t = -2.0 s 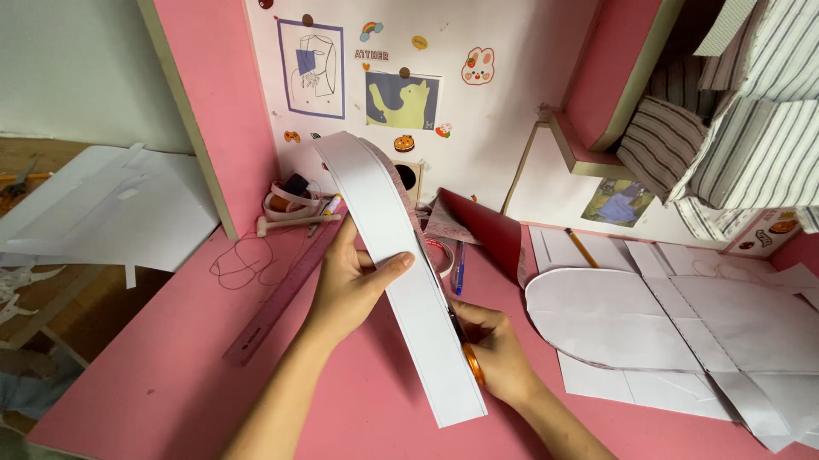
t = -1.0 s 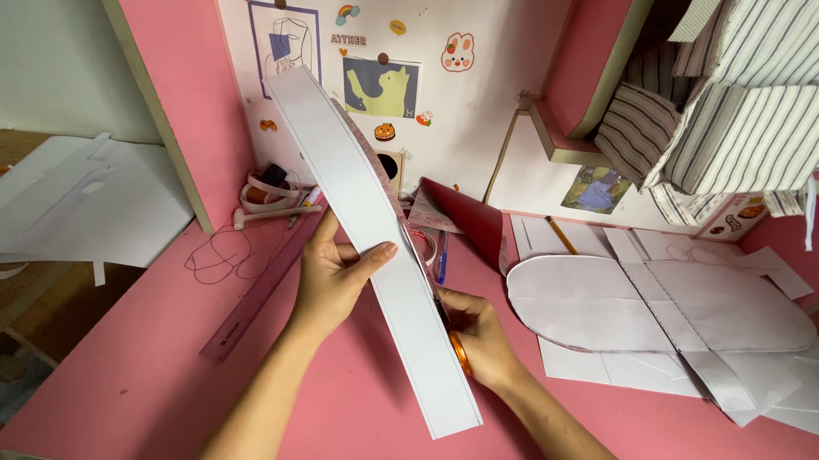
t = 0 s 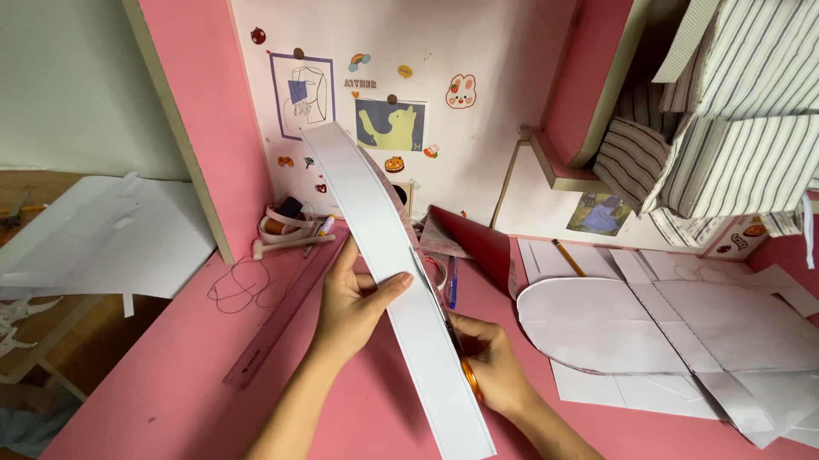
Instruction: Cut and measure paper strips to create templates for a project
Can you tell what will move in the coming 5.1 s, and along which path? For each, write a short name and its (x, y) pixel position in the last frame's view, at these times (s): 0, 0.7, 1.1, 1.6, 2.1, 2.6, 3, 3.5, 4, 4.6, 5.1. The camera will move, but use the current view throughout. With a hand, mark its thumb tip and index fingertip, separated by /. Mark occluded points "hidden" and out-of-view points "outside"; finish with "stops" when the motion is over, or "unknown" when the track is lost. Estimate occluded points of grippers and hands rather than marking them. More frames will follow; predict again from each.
long white paper template strip: (393, 266) (396, 271) (394, 271) (394, 271) (404, 277) (399, 298) (397, 278) (397, 279) (396, 277) (408, 298) (410, 299)
left hand: (409, 277)/(379, 221) (410, 281)/(386, 230) (410, 280)/(383, 226) (410, 278)/(379, 221) (419, 287)/(391, 228) (400, 274)/(369, 231) (407, 277)/(369, 230) (406, 277)/(370, 227) (404, 275)/(367, 226) (415, 281)/(391, 239) (418, 283)/(390, 238)
right hand: (436, 359)/(422, 313) (433, 364)/(417, 317) (437, 361)/(417, 315) (434, 363)/(415, 317) (437, 357)/(417, 320) (434, 355)/(408, 326) (432, 360)/(415, 320) (434, 361)/(417, 315) stops

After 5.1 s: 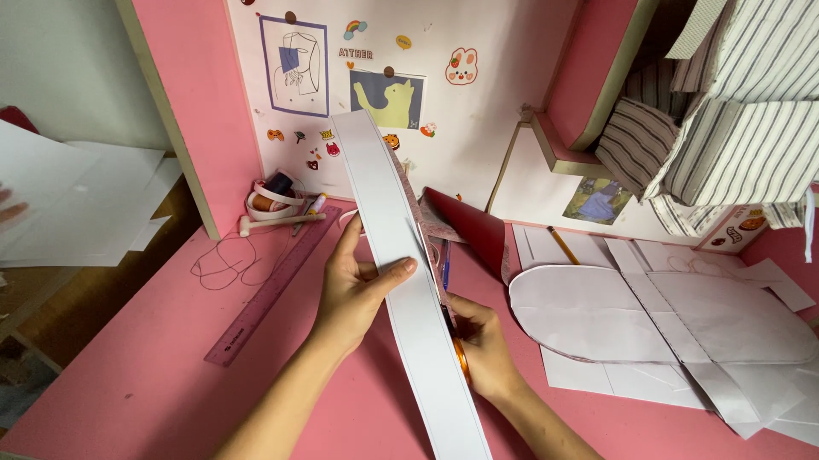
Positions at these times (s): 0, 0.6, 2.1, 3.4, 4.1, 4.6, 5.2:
long white paper template strip: (403, 279) (405, 279) (411, 296) (403, 291) (402, 294) (403, 295) (398, 301)
left hand: (413, 262)/(385, 215) (411, 262)/(382, 211) (416, 267)/(396, 218) (408, 261)/(383, 212) (407, 261)/(381, 211) (407, 261)/(384, 215) (392, 250)/(385, 235)
right hand: (431, 344)/(411, 294) (435, 342)/(415, 292) (432, 337)/(417, 285) (421, 344)/(407, 300) (421, 345)/(410, 296) (417, 341)/(408, 296) (425, 338)/(407, 332)

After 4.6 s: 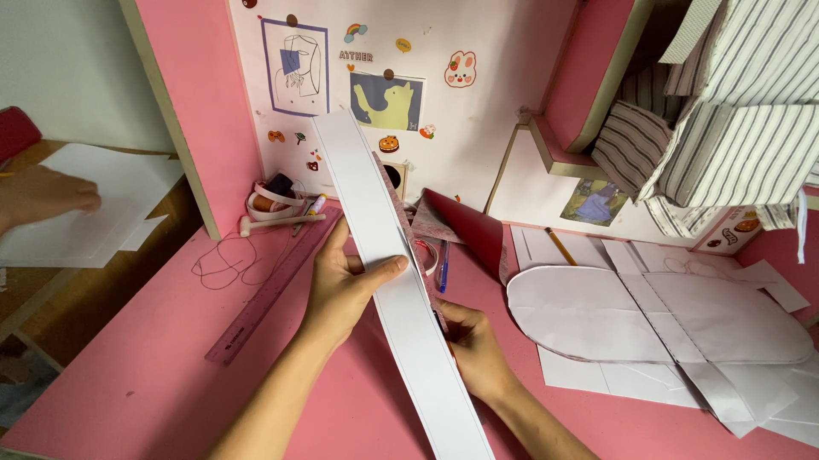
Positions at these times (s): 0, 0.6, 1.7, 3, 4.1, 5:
long white paper template strip: (401, 294) (396, 301) (404, 309) stops
left hand: (405, 261)/(382, 215) (391, 250)/(383, 235) (398, 257)/(389, 237) (403, 259)/(392, 238) (398, 254)/(392, 248) (397, 255)/(390, 250)
right hand: (415, 340)/(406, 296) (423, 337)/(405, 331) (423, 342)/(400, 304) (422, 339)/(403, 301) (428, 342)/(409, 318) (417, 343)/(407, 301)

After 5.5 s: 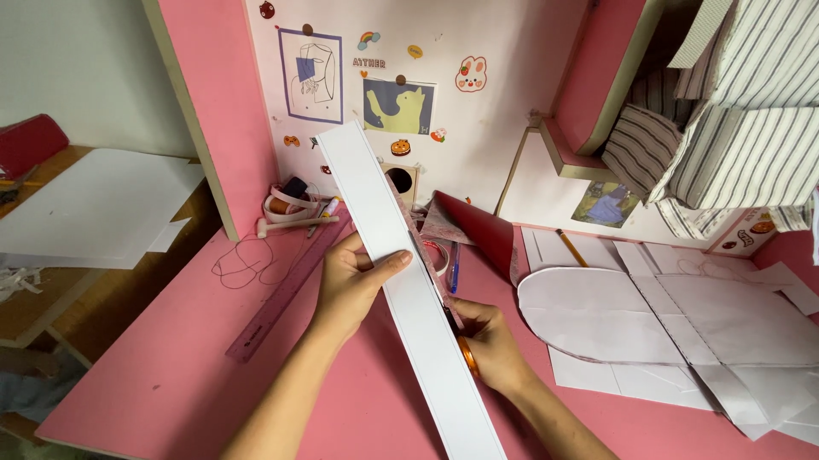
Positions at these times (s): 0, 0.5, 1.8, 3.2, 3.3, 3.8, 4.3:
long white paper template strip: (417, 313) (412, 313) (421, 323) (420, 330) (420, 331) stops
right hand: (441, 347)/(420, 298) (424, 340)/(414, 309) (444, 349)/(415, 298) (431, 345)/(417, 298) (424, 342)/(417, 298) (437, 344)/(415, 301) (430, 344)/(414, 302)

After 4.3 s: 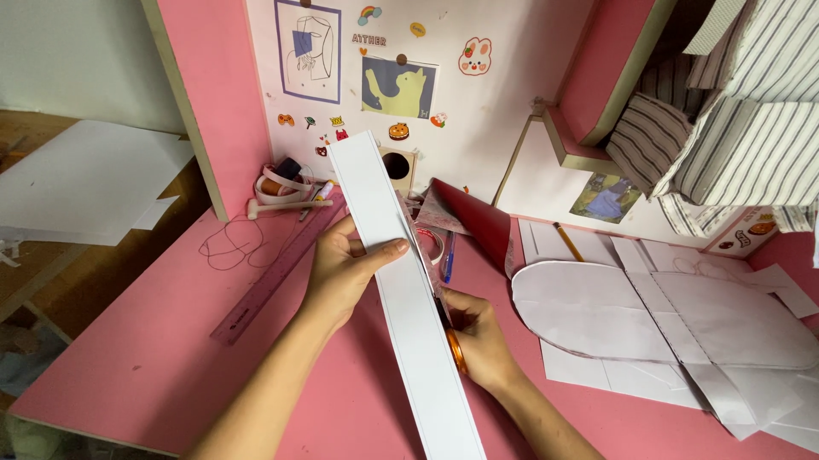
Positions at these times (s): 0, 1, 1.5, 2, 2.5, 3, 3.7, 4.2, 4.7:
long white paper template strip: (416, 326) (419, 332) (423, 337) (423, 337) (426, 345) (428, 346) (429, 355) stops
left hand: (405, 245)/(395, 228) (404, 239)/(398, 231) (410, 245)/(405, 236) (407, 244)/(402, 231) (416, 250)/(411, 234) (423, 250)/(412, 231) (429, 239)/(419, 252) (424, 238)/(417, 251) (416, 240)/(413, 242)
right hand: (423, 334)/(408, 291) (419, 327)/(408, 292) (421, 324)/(413, 302) (432, 330)/(416, 310) (427, 326)/(414, 299) (430, 326)/(416, 290) (421, 319)/(412, 286) (432, 325)/(416, 286) (433, 317)/(420, 290)

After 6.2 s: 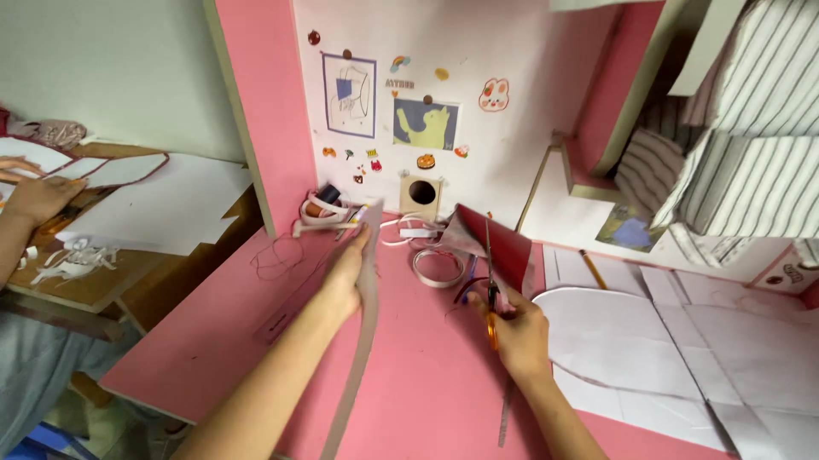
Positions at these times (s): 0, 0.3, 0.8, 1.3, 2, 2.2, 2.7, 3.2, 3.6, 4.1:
long white paper template strip: (366, 330) (377, 331) (426, 389) stops
orange-handled scissors: (491, 291) (486, 301) (503, 304) (509, 306) (568, 279) (565, 289) (582, 336) (601, 370) stops
thin red offcut strip: (504, 313) (506, 311) (516, 308) (494, 326) (403, 326) (416, 356) (515, 401) (565, 406) outside hidden
left hand: (369, 225)/(373, 249) (382, 224)/(353, 201) (499, 360)/(471, 306) (457, 340)/(458, 335) (384, 293)/(396, 282) (448, 369)/(461, 341) (523, 397)/(520, 350) (545, 425)/(527, 364) (623, 443)/outside outside
right hand: (470, 295)/(483, 287) (466, 306)/(482, 293) (486, 308)/(501, 287) (485, 314)/(476, 315) (540, 292)/(587, 276) (546, 316)/(603, 282) (577, 373)/(620, 314) outside/(670, 446) outside outside

